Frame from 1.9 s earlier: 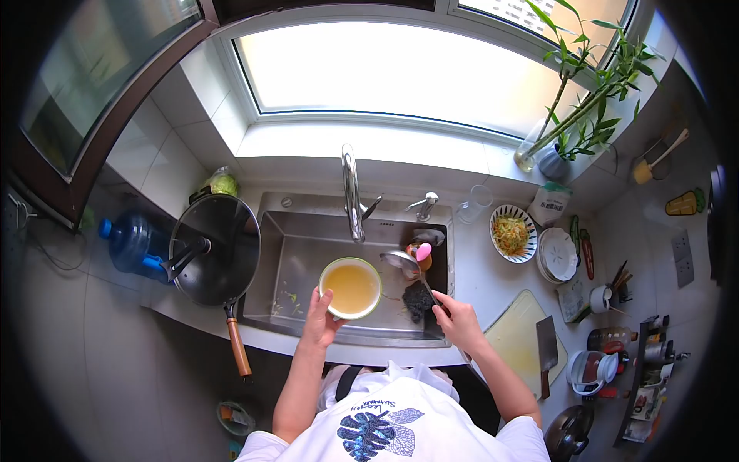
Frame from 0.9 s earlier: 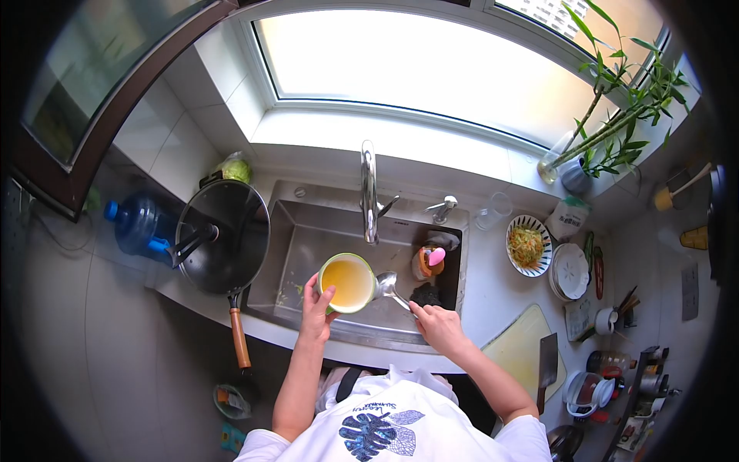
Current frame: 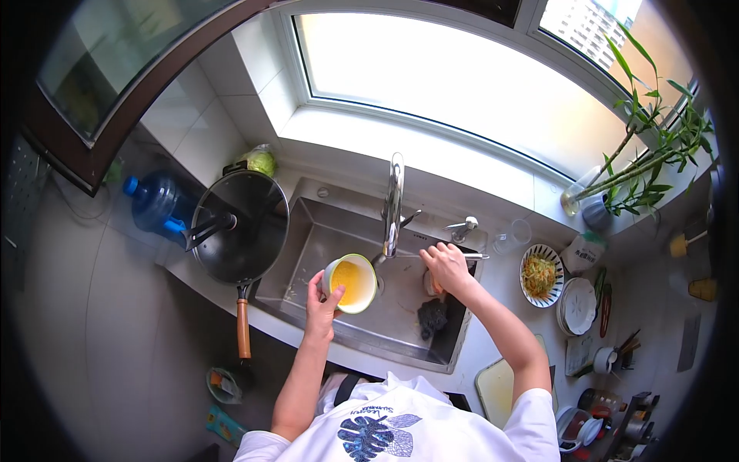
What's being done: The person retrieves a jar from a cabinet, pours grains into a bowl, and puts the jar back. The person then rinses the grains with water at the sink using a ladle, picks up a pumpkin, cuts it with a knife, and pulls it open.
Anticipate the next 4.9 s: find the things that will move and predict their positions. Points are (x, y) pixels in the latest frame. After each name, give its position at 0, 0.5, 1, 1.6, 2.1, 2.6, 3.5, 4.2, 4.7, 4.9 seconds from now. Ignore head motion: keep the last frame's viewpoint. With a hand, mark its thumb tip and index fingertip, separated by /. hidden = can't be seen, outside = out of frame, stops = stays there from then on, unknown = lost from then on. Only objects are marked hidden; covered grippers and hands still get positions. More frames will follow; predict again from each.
small green-rimmed bowl: (350, 283) (347, 282) (369, 279) (386, 275) (385, 272) (385, 270) (393, 283) (497, 401) (507, 397) (504, 389)
steel ladle: (418, 255) (413, 228) (411, 219) (411, 226) (410, 229) (408, 230) (422, 255) (516, 412) (520, 417) (520, 417)
left hand: (344, 288)/(325, 273) (345, 288)/(323, 272) (346, 279)/(348, 272) (363, 275)/(369, 270) (365, 275)/(370, 270) (365, 274)/(366, 268) (367, 281)/(375, 275) (489, 390)/(485, 387) (500, 388)/(495, 387) (497, 382)/(492, 376)
right hand: (431, 262)/(427, 256) (423, 221)/(422, 215) (423, 216)/(423, 218) (420, 224)/(420, 228) (420, 226)/(421, 230) (419, 228)/(421, 230) (434, 262)/(439, 261) (511, 424)/(513, 425) (498, 452)/(507, 449) outside

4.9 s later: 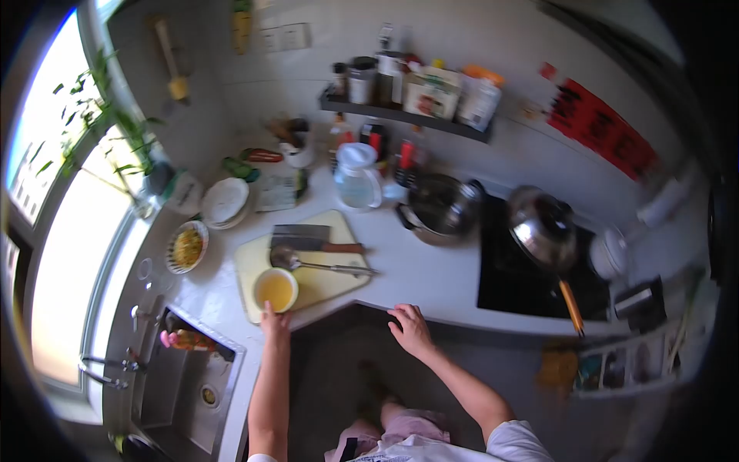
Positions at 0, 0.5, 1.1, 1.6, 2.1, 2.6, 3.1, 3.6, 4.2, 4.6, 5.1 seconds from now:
clear jar of yellow grains: hidden hidden hidden (531, 332) (531, 332) (526, 326) (522, 324) (522, 324) (522, 323) (519, 332) (520, 344)
black jar lid: hidden hidden hidden hidden hidden hidden hidden (531, 315) (529, 319) (527, 322) (531, 333)
dark gray cabinet door: hidden (519, 344) (517, 341) (486, 368) (436, 370) stops
left hand: (265, 300)/(268, 301) (467, 363)/(459, 356) (535, 336)/(529, 329) (514, 385)/(501, 384) (479, 414)/(474, 409) (513, 397)/(506, 391) (505, 398)/(503, 394) (492, 413)/(491, 410) (494, 409)/(493, 406) (500, 409)/(499, 406) (507, 410)/(506, 406)
right hand: (391, 323)/(391, 312) (510, 379)/(514, 371) (575, 378)/(576, 372) (557, 384)/(556, 379) (525, 362)/(526, 355) (516, 327)/(537, 321) (509, 326)/(532, 328) (516, 319)/(536, 322) (517, 313)/(537, 319) (512, 326)/(534, 328) (519, 342)/(530, 335)

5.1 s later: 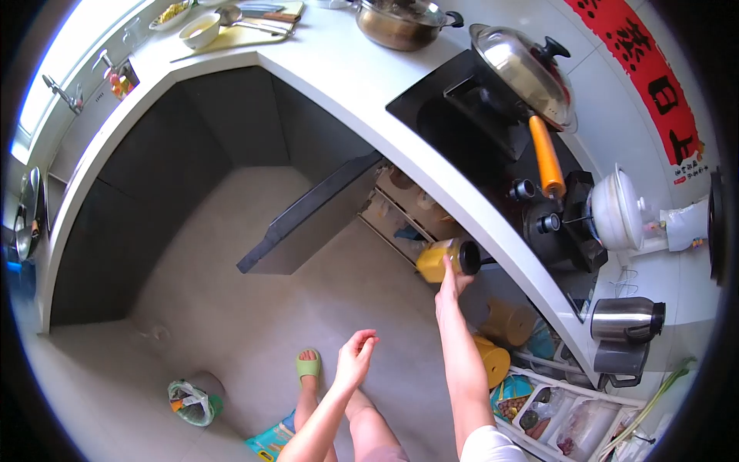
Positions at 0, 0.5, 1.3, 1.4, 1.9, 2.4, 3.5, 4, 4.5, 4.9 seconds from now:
clear jar of yellow grains: (446, 260) (408, 372) hidden hidden (134, 7) (153, 6) (189, 10) (192, 3) outside outside
black jar lid: (469, 258) (433, 309) hidden hidden (121, 7) (152, 13) (146, 27) (153, 27) (163, 0) outside
left hand: (371, 339)/(374, 333) (373, 374)/(362, 319) unknown
right hand: (446, 256)/(468, 264) (426, 409)/(494, 297) unknown

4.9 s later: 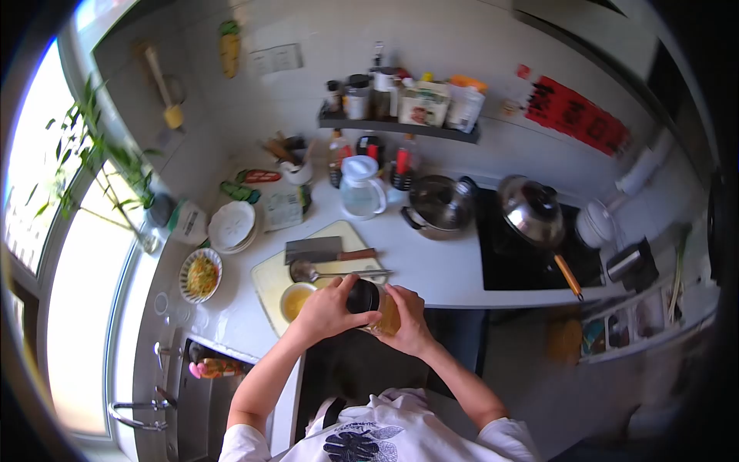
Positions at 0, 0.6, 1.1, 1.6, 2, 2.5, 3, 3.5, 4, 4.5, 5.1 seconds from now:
clear jar of yellow grains: (381, 312) (531, 351) (550, 367) (536, 349) (525, 343) (525, 345) (531, 309) (522, 301) hidden hidden hidden
black jar lid: (361, 298) (542, 343) (556, 355) (543, 339) (534, 336) (532, 340) (536, 304) hidden hidden hidden hidden
dark gray cabinet door: (462, 344) (462, 344) (462, 344) (462, 344) (462, 344) (462, 344) (462, 344) (462, 344) (461, 358) (501, 331) (519, 310)
left hand: (378, 319)/(354, 276) (528, 366)/(559, 336) (556, 371)/(555, 345) (539, 353)/(549, 331) (535, 342)/(536, 325) (527, 348)/(541, 336) (524, 344)/(531, 336) (519, 345)/(520, 340) (483, 340)/(476, 341) (521, 342)/(521, 341) (531, 321)/(531, 314)
right hand: (376, 329)/(391, 285) (523, 366)/(559, 331) (542, 375)/(571, 353) (532, 350)/(552, 344) (520, 349)/(539, 342) (522, 348)/(538, 340) (527, 312)/(546, 312) (510, 311)/(516, 309) (526, 351)/(523, 348) (549, 377)/(547, 374) (545, 315)/(544, 311)

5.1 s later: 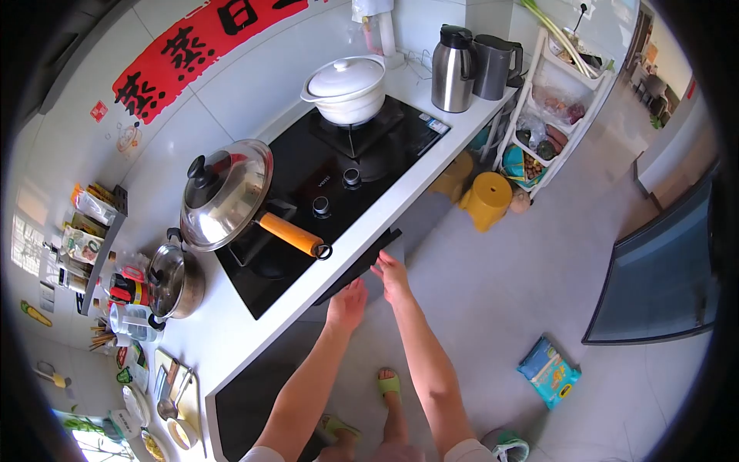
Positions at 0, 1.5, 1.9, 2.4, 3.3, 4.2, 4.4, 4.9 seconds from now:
small green-rimmed bowl: (181, 433) (180, 434) (180, 434) outside outside hidden hidden hidden
steel ladle: (177, 396) (181, 394) (182, 398) (155, 449) outside outside outside outside
left hand: (354, 290)/(353, 278) (195, 445)/(198, 441) (196, 443)/(195, 438) outside outside unknown
right hand: (378, 258)/(378, 250) (183, 394)/(175, 387) (188, 399)/(184, 393) (153, 453)/(151, 449) outside unknown

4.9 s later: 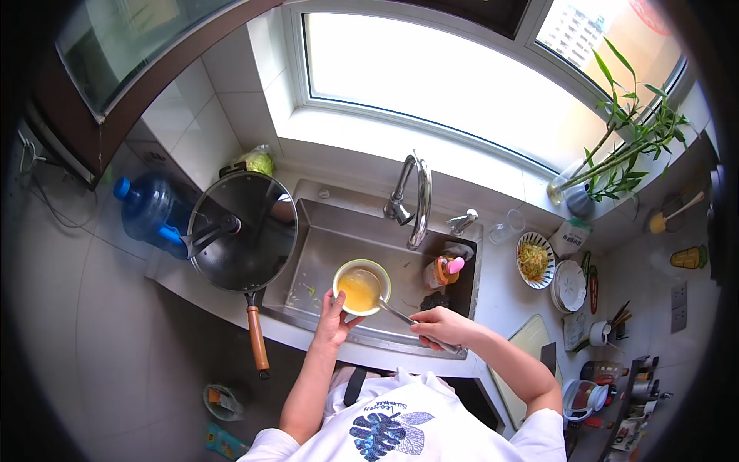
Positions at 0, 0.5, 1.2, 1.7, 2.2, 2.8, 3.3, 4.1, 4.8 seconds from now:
small green-rimmed bowl: (361, 288) (368, 284) (361, 284) (369, 286) (373, 283) (371, 285) (361, 281) (359, 272) (367, 266)
steel ladle: (395, 312) (414, 291) (402, 295) (403, 311) (426, 295) (419, 290) (450, 289) (448, 276) (418, 218)
left hand: (343, 292)/(340, 287) (345, 286)/(346, 282) (340, 287)/(338, 282) (347, 289)/(347, 285) (352, 287)/(351, 283) (351, 289)/(348, 284) (346, 287)/(336, 278) (348, 279)/(331, 267) (359, 274)/(339, 261)
right hand: (414, 327)/(410, 330) (432, 327)/(425, 309) (421, 320)/(416, 303) (423, 331)/(412, 324) (442, 332)/(436, 310) (442, 330)/(438, 306) (468, 325)/(466, 303) (466, 303)/(466, 288) (436, 220)/(434, 214)

